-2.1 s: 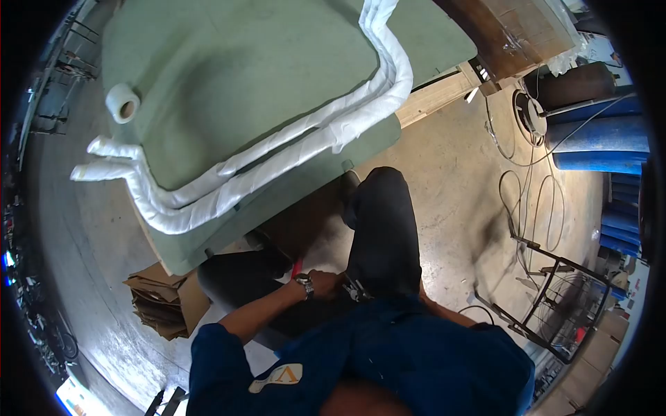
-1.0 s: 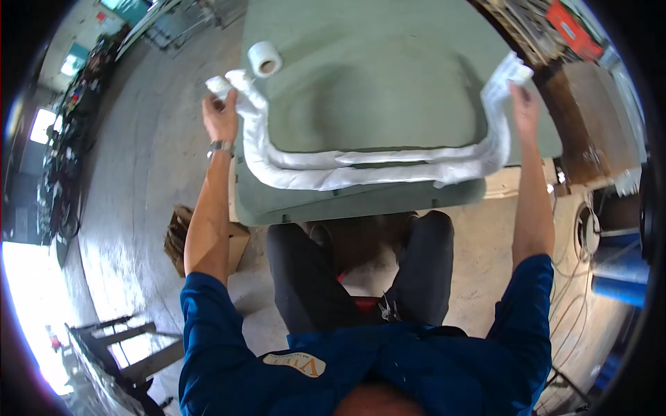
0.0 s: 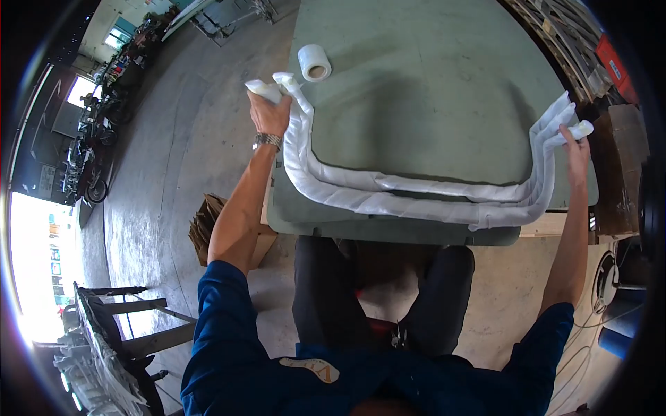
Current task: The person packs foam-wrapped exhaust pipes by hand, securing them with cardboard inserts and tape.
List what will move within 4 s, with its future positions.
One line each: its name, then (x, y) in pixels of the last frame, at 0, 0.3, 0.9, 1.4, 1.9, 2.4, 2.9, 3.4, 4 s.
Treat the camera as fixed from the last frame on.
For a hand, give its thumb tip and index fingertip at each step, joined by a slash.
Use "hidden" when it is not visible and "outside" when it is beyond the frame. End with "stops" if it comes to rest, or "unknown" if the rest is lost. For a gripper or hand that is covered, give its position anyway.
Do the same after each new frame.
bundle of white foam-wrapped pipes: (418, 204) (420, 208) (418, 245) (418, 212) (419, 205) (415, 206) (407, 213) (416, 230) (409, 223)
left hand: (288, 92)/(264, 89) (280, 96)/(257, 92) (283, 119)/(262, 113) (298, 102)/(273, 96) (293, 87)/(278, 87) (309, 100)/(294, 91) (300, 112)/(286, 105) (294, 140)/(283, 134) (295, 141)/(287, 137)
right hand: (564, 126)/(565, 123) (567, 120)/(571, 120) (570, 134)/(576, 149) (551, 120)/(559, 114) (556, 106)/(563, 110) (550, 112)/(555, 107) (549, 103)/(557, 104) (534, 108)/(542, 111) (437, 233)/(427, 201)

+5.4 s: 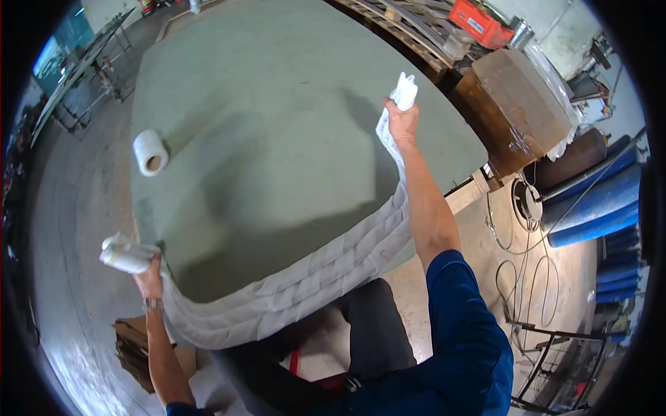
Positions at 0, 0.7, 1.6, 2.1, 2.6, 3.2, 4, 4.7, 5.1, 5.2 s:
bundle of white foam-wrapped pipes: (312, 281) (292, 323) (343, 275) (339, 281) (343, 356) (396, 390) (400, 209) (403, 166) (415, 165) (399, 164)
left hand: (157, 254)/(148, 249) (142, 298)/(127, 291) (208, 378)/(198, 380) (235, 380)/(215, 376) outside outside (498, 331)/(503, 297) (184, 156)/(194, 137) (168, 192)/(156, 188) (146, 219)/(137, 216)
right hand: (386, 99)/(391, 99) (408, 63)/(415, 58) (283, 72)/(289, 71) (308, 129)/(337, 101) (385, 336)/(335, 333) (451, 349)/(422, 320) (515, 301)/(523, 288) (520, 256)/(521, 248) (535, 224)/(540, 223) (531, 209)/(536, 206)

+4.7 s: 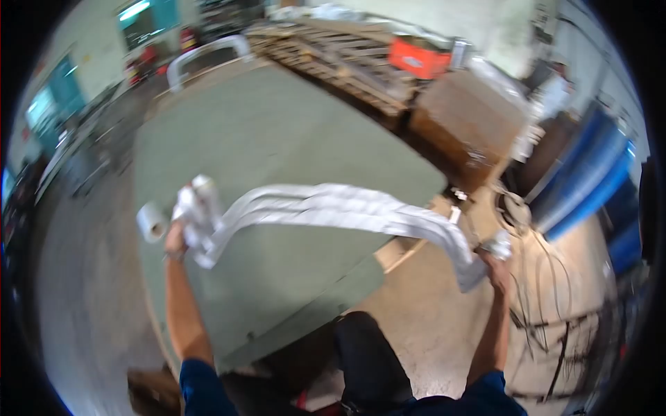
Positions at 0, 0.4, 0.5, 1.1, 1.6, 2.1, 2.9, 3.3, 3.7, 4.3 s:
bundle of white foam-wrapped pipes: (343, 206) (341, 202) (324, 203) (266, 213) (271, 207) (269, 207) (267, 206) (268, 207) (266, 213) (264, 211)
left hand: (182, 220)/(189, 205) (172, 246)/(162, 245) (156, 266)/(148, 266) (173, 336)/(162, 321) (180, 331)/(173, 315) (178, 325)/(167, 317) (197, 338)/(172, 317) (197, 335)/(176, 316) (197, 334)/(180, 314) (193, 330)/(179, 318)
right hand: (483, 256)/(483, 248) (484, 221)/(490, 219) (473, 209)/(480, 205) (407, 196)/(411, 189) (400, 205)/(404, 198) (402, 208)/(406, 200) (422, 227)/(433, 206) (408, 198)/(408, 184) (415, 198)/(411, 191) (404, 200)/(404, 190)

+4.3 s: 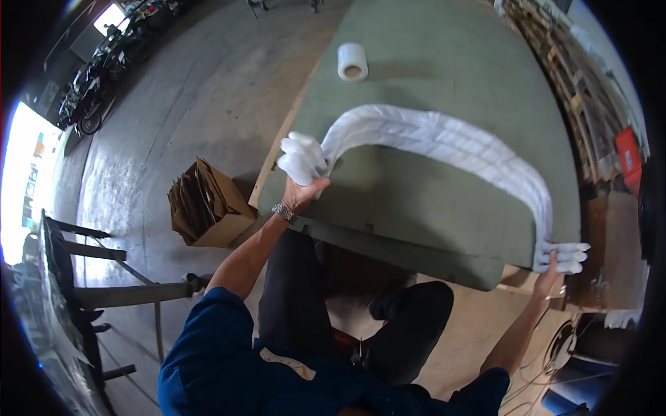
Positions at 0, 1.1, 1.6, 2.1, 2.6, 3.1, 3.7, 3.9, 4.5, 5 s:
brown cardboard piece: hidden hidden hidden hidden hidden hidden hidden (173, 223) (168, 235) (252, 299)
left hand: (325, 179)/(319, 159) (321, 157)/(297, 146) (313, 156)/(297, 154) (275, 203)/(261, 158) (269, 246)/(259, 234) (273, 252)/(270, 244) (199, 236)/(195, 240) (182, 226)/(176, 230) (160, 251)/(162, 250) (222, 271)/(228, 262)
right hand: (554, 252)/(558, 245) (582, 239)/(584, 234) (584, 240)/(586, 245) (524, 272)/(533, 262) (392, 316)/(397, 316) (398, 305)/(404, 307) (401, 301)/(407, 303) (397, 296)/(404, 298) (376, 286)/(383, 289) (282, 313)/(290, 287)

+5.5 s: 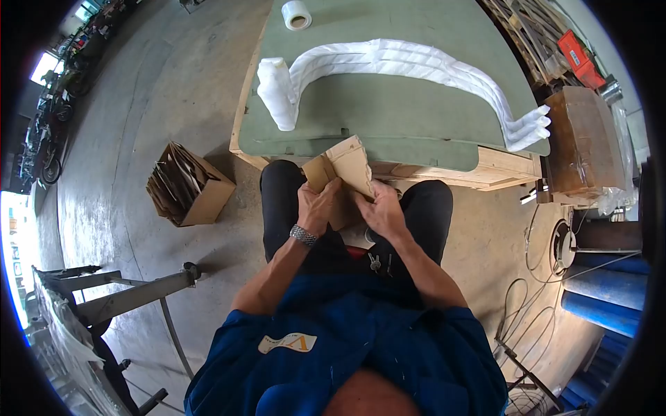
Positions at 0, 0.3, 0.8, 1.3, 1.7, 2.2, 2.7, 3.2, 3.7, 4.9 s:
bundle of white foam-wrapped pipes: (404, 58) (404, 58) (407, 59) (404, 57) (401, 57) (398, 56) (393, 55) (374, 53) stops
brown cardboard piece: (341, 177) (339, 181) (330, 146) (299, 131) (299, 133) (288, 139) (283, 139) (286, 135) (295, 137) (289, 148)
left hand: (338, 180)/(338, 176) (327, 178)/(325, 172) (300, 102)/(289, 84) (303, 92)/(289, 87) (306, 104)/(290, 93) (303, 107)/(292, 97) (297, 113)/(284, 91) (265, 158)/(263, 122) (277, 137)/(265, 133) (280, 165)/(275, 131)
right hand: (354, 193)/(353, 183) (354, 190)/(355, 179) (346, 152)/(351, 139) (305, 133)/(308, 130) (302, 146)/(311, 138) (291, 144)/(298, 134) (280, 157)/(296, 116) (303, 148)/(307, 117) (301, 132)/(311, 132) (305, 160)/(295, 131)

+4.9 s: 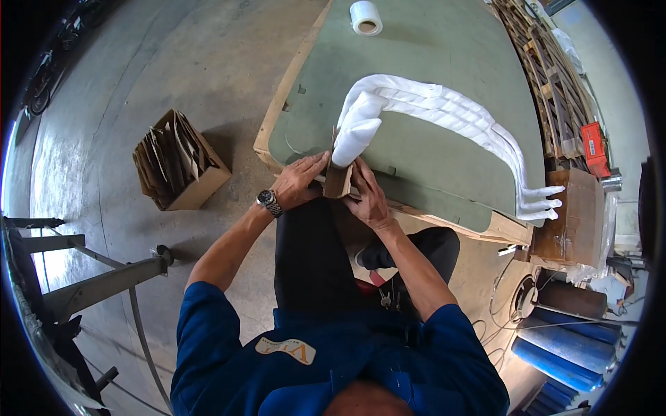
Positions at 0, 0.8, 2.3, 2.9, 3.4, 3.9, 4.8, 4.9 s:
bundle of white foam-wrapped pipes: (453, 109) (453, 109) (470, 119) (471, 137) (458, 135) (447, 131) (453, 137) (455, 138)
brown cardboard piece: (337, 177) (344, 157) (374, 160) (386, 193) (376, 199) (366, 197) (372, 196) (373, 200)
left hand: (319, 190)/(329, 153) (330, 165)/(328, 155) (359, 180)/(360, 152) (372, 219)/(375, 191) (376, 217)/(379, 191) (366, 209)/(370, 185) (373, 209)/(372, 187) (376, 212)/(371, 188)
right hand: (349, 193)/(354, 163) (353, 162)/(355, 163) (365, 176)/(385, 154) (380, 215)/(387, 183) (376, 211)/(373, 199) (374, 187)/(365, 195) (385, 190)/(371, 192) (385, 193)/(367, 193)

